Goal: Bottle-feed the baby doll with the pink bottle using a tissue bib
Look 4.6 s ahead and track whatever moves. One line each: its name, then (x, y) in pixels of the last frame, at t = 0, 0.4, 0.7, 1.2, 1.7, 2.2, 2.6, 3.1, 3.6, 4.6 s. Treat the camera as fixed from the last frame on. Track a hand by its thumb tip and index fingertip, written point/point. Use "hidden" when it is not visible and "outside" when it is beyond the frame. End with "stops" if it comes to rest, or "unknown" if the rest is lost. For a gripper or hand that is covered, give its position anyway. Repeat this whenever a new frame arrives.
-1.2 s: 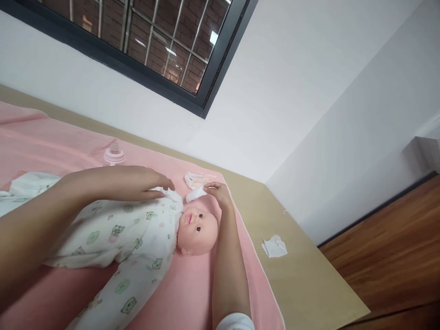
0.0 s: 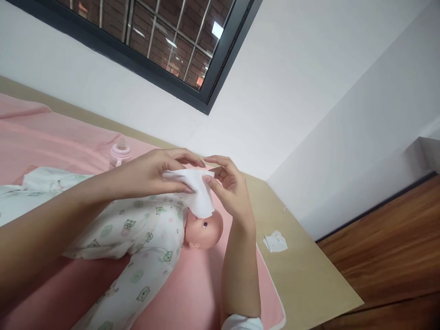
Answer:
white tissue: (196, 189) (182, 192) (184, 220) (184, 221) (185, 222) (185, 219) (186, 215) (190, 207) (191, 205) (193, 211)
left hand: (193, 187)/(196, 187) (195, 186)/(183, 186) (189, 211)/(179, 211) (189, 211)/(181, 212) (188, 212)/(183, 214) (186, 210)/(180, 211) (185, 207)/(181, 208) (189, 203)/(184, 206) (192, 199)/(189, 205) (193, 206)/(190, 210)
right hand: (205, 174)/(204, 159) (211, 167)/(212, 154) (215, 178)/(212, 175) (210, 195)/(208, 193) stops

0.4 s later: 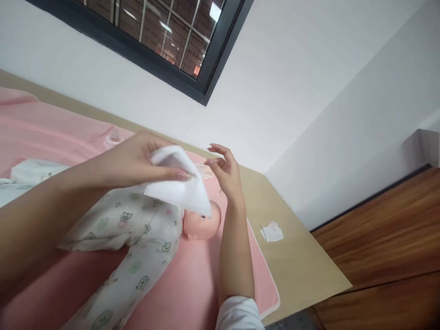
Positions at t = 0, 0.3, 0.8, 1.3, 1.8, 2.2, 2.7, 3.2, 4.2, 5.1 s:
white tissue: (179, 183) (182, 211) (182, 213) (183, 214) (183, 211) (184, 207) (188, 199) (189, 197) (191, 203) (187, 204)
left hand: (192, 177)/(180, 177) (187, 203)/(177, 203) (187, 203)/(179, 204) (186, 204)/(181, 206) (184, 202)/(178, 203) (183, 199)/(179, 200) (187, 195)/(182, 199) (190, 192)/(187, 197) (191, 198)/(189, 202) (187, 203)/(190, 206)
right hand: (209, 158)/(210, 145) (213, 171)/(211, 168) (209, 187)/(206, 186) stops

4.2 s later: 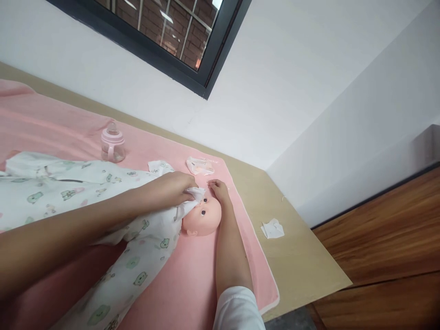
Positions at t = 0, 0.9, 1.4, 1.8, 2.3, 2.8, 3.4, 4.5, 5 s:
left hand: (190, 194)/(188, 198) (187, 199)/(190, 202) (183, 202)/(186, 206) (183, 200)/(188, 201) (185, 194)/(183, 198) (183, 191)/(182, 197) (187, 191)/(190, 195) (191, 195)/(188, 200) unknown

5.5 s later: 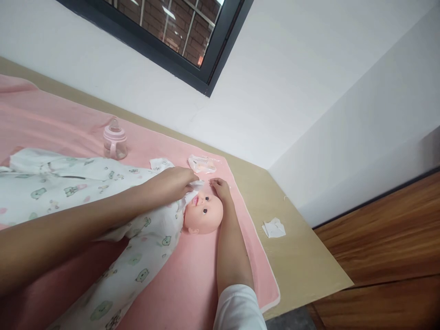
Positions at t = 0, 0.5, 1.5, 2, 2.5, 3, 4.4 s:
white tissue: (192, 191) (189, 187) (185, 200) (186, 199) (186, 195) (188, 192) (191, 204)
left hand: (187, 186)/(187, 190) (186, 184)/(183, 185) (184, 201)/(191, 203) (181, 197)/(191, 202) (185, 196)/(191, 198) (186, 188)/(189, 191) (192, 197)/(188, 201)

